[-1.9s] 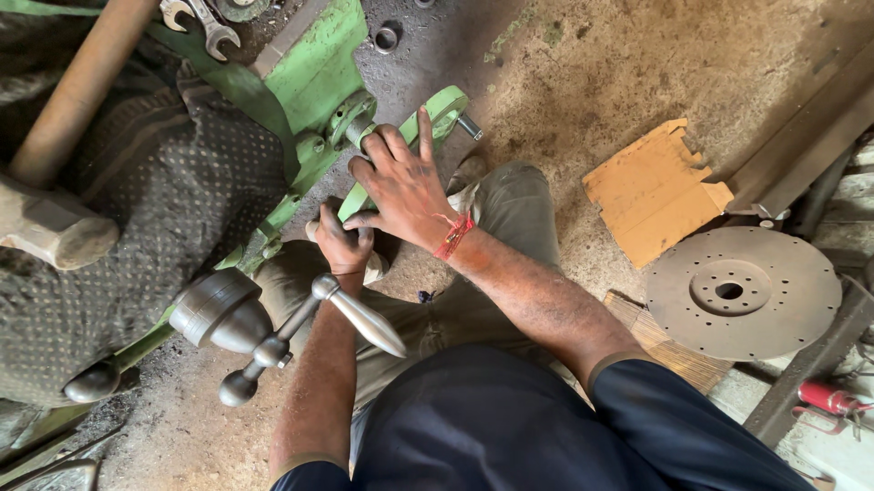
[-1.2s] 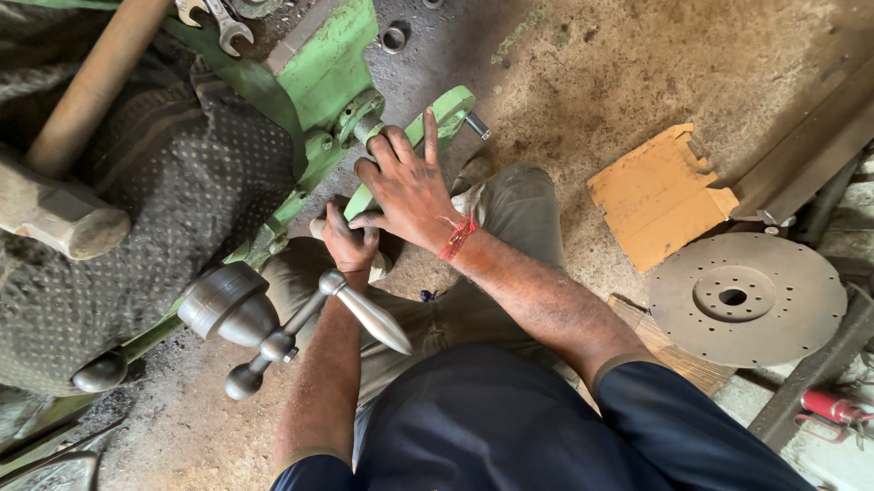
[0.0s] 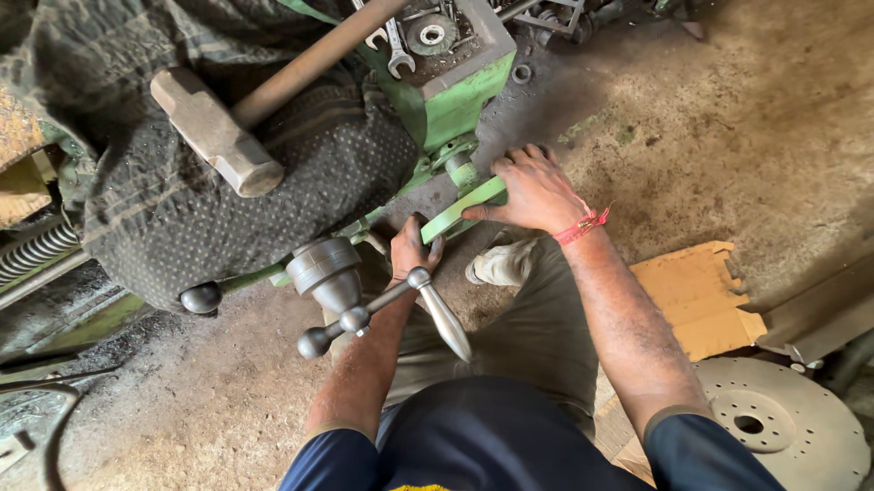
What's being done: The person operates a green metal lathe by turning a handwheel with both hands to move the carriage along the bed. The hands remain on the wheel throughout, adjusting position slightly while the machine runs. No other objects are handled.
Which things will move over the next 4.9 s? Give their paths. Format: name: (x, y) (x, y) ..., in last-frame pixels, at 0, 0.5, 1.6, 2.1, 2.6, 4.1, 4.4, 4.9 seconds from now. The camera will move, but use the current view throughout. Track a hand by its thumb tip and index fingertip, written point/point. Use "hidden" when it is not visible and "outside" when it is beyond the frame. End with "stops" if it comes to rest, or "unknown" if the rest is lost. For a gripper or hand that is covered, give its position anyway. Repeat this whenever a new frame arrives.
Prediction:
green lathe handwheel: (483, 194) (495, 194) (496, 179) (496, 179) (493, 181) stops
left hand: (440, 234)/(421, 225) (461, 229)/(445, 207) (463, 215)/(449, 194) (462, 214)/(448, 198) (462, 217)/(445, 201) (444, 220)/(432, 212) stops
right hand: (469, 223)/(499, 175) (467, 227)/(499, 178) (474, 211)/(496, 165) (488, 198)/(504, 156) (483, 201)/(507, 156) (459, 218)/(486, 164) stops

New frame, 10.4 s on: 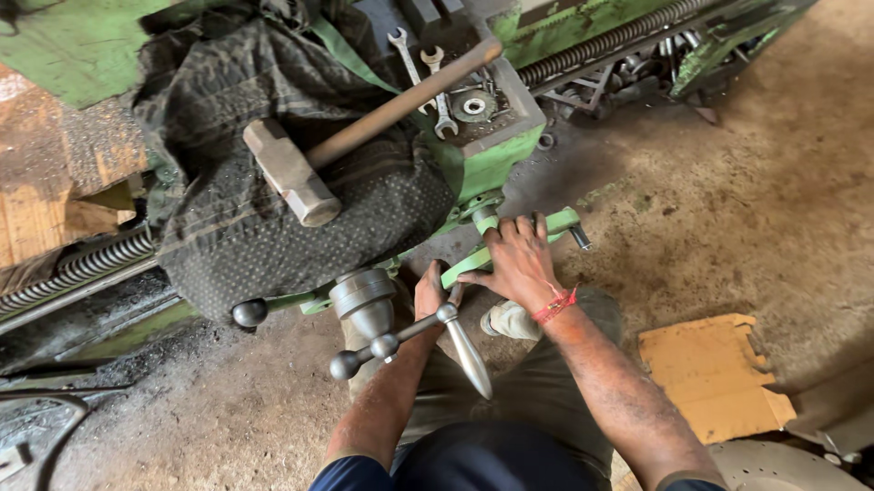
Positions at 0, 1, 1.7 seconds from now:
left hand: (461, 281)/(445, 267) (470, 294)/(442, 257) (472, 273)/(452, 245)

